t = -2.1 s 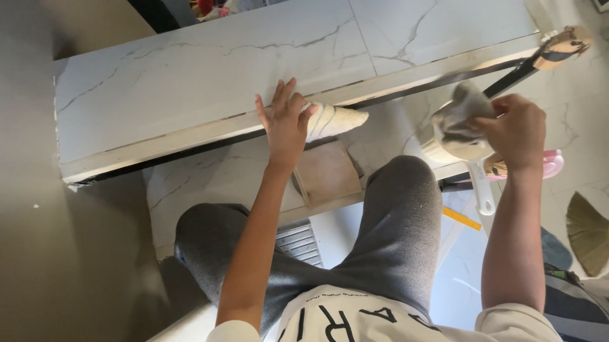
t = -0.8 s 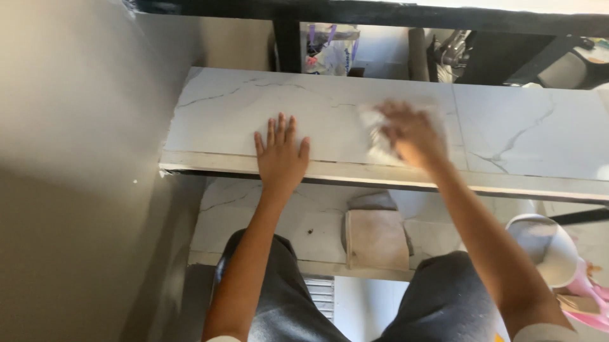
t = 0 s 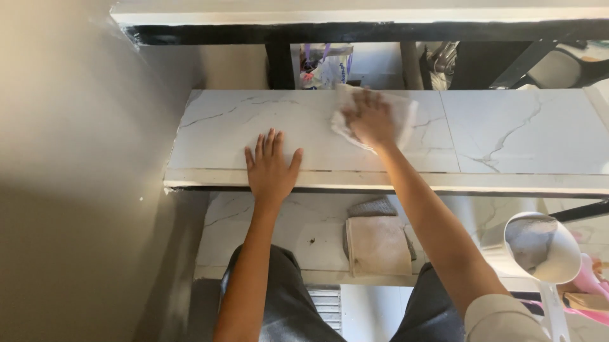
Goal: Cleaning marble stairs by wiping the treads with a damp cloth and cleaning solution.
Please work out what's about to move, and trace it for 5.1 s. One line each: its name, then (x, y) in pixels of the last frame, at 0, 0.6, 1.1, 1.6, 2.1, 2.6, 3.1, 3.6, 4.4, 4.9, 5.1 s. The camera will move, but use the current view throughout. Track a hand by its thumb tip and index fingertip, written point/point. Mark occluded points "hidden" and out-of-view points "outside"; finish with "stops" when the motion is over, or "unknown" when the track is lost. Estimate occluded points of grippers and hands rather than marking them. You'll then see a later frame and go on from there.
white striped cloth: (375, 118) (335, 121) (254, 139) (253, 157) (267, 129) (201, 133) (206, 109) (203, 142) (250, 130) (307, 122) (309, 118)
left hand: (302, 151)/(281, 136) (388, 133)/(383, 109) (291, 141)/(281, 121) (216, 142)/(226, 138) (278, 137)/(271, 112) (218, 138)/(202, 120) (217, 113)/(204, 97) (223, 147)/(206, 125) (254, 143)/(248, 121) (319, 138)/(315, 114) (307, 131)/(309, 111)
right hand: (345, 113)/(346, 112) (402, 94)/(404, 87) (406, 97)/(407, 88) (407, 99)/(406, 93) (408, 102)/(407, 91) (413, 102)/(409, 91) (413, 100)/(409, 89) (414, 100)/(410, 90) (300, 148)/(289, 133) (365, 87)/(352, 87) (385, 86)/(376, 85)

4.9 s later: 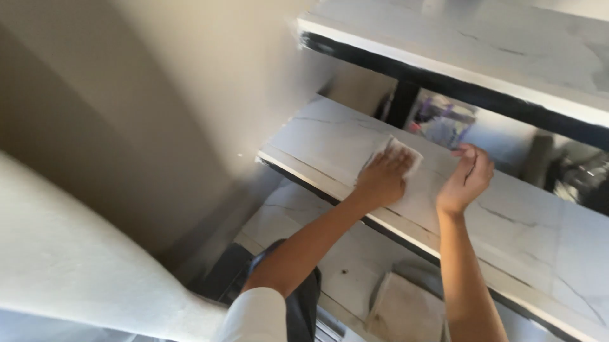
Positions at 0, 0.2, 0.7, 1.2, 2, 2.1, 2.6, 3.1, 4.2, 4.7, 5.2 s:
white striped cloth: (398, 160) (401, 157) (416, 176) (447, 161) (453, 178) (458, 157) (545, 221) (501, 188) outside outside (584, 241)
left hand: (402, 179)/(408, 157) (393, 168)/(405, 152) (414, 175)/(421, 177) (392, 154)/(382, 133) (422, 175)/(415, 149) (422, 177)/(415, 151) (419, 182)/(405, 159) (418, 179)/(405, 161) (442, 203)/(438, 182) (519, 240)/(501, 202) (512, 246)/(494, 205)
right hand: (474, 152)/(460, 147) (496, 161)/(487, 156) (437, 158)/(437, 144) (414, 150)/(430, 138) (413, 167)/(429, 146) (424, 148)/(443, 135) (558, 236)/(584, 223) (465, 174)/(518, 155) outside outside (583, 250)/(584, 229)

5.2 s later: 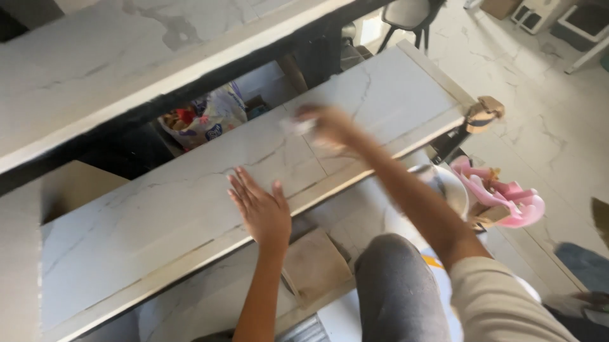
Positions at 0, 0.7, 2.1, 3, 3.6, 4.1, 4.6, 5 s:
white striped cloth: (309, 128) (441, 73) (289, 162) (443, 77) (431, 56) (444, 67) (457, 78) (458, 82)
left hand: (277, 185)/(240, 174) (304, 173)/(265, 158) (285, 184)/(264, 165) (223, 204)/(196, 201) (298, 174)/(267, 159) (327, 153)/(299, 136) (343, 151)/(313, 133) (344, 152)/(315, 136)
right hand: (314, 134)/(301, 121) (439, 91)/(435, 74) (305, 162)/(276, 156) (431, 80)/(428, 76) (419, 64)/(419, 58) (423, 60)/(425, 64) (435, 66)/(439, 59) (445, 93)/(438, 73)

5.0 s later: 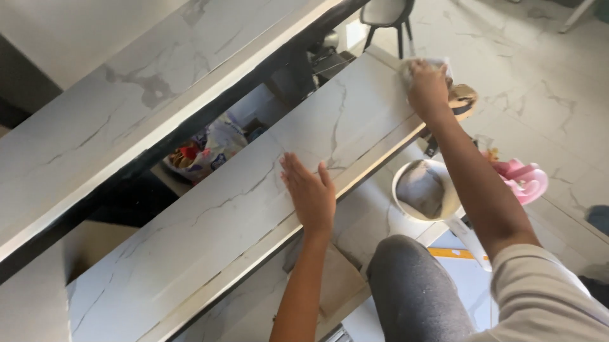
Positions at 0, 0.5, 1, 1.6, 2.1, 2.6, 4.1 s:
white striped cloth: (425, 74) (408, 70) (327, 147) (294, 205) (265, 224) (261, 292) (257, 248)
left hand: (322, 166)/(292, 156) (318, 164)/(290, 156) (318, 168)/(287, 156) (178, 284)/(160, 269) (174, 299)/(163, 288) outside (255, 249)/(252, 221)
right hand: (415, 87)/(404, 70) (398, 89)/(386, 59) (343, 154)/(326, 138) (313, 187)/(280, 182) (272, 221)/(248, 217) (272, 294)/(248, 306) (289, 251)/(267, 230)

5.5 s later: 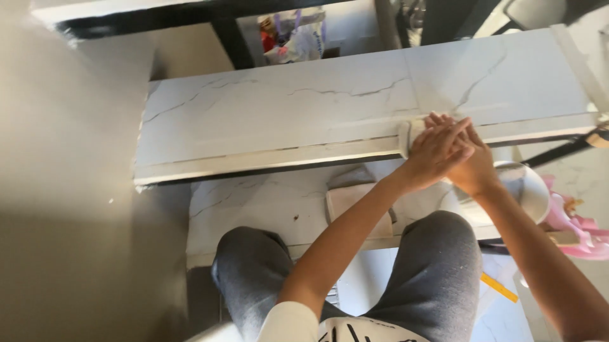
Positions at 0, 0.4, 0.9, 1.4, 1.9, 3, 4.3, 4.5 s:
white striped cloth: (419, 139) (418, 136) (296, 147) (186, 161) (175, 168) (525, 122) (512, 70) (437, 66)
left hand: (469, 155)/(468, 122) (469, 154)/(464, 121) (331, 150)/(327, 126) (189, 159)/(202, 145) (157, 167)/(173, 154) (406, 113)/(383, 86) (401, 102)/(373, 81) (398, 101)/(369, 79)
right hand: (416, 160)/(417, 139) (416, 148)/(418, 129) (315, 164)/(309, 143) (209, 185)/(197, 167) (184, 177)/(175, 159) (479, 92)/(509, 79) (492, 49)/(503, 50) (417, 61)/(424, 51)

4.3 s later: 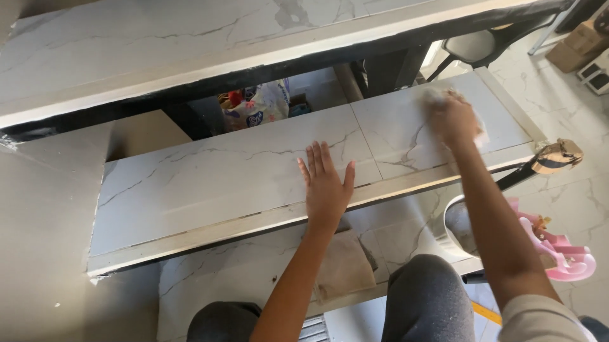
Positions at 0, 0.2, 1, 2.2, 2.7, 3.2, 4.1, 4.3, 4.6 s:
white striped cloth: (453, 116) (384, 122) (331, 153) (350, 153) (300, 206) (419, 177) (316, 219) (310, 259) (430, 209)
left hand: (353, 163)/(325, 144) (350, 163)/(320, 144) (287, 172)/(256, 158) (294, 181)/(256, 158) (265, 187)/(237, 168) (312, 185)/(275, 162) (280, 228)/(265, 201) (324, 272)/(313, 240) (304, 265)/(290, 241)
right hand: (431, 100)/(442, 99) (364, 120)/(370, 109) (319, 140)/(325, 142) (339, 142)/(345, 144) (295, 212)/(292, 196) (439, 177)/(437, 167) (290, 240)/(280, 221) (312, 262)/(305, 242) (434, 216)/(459, 216)

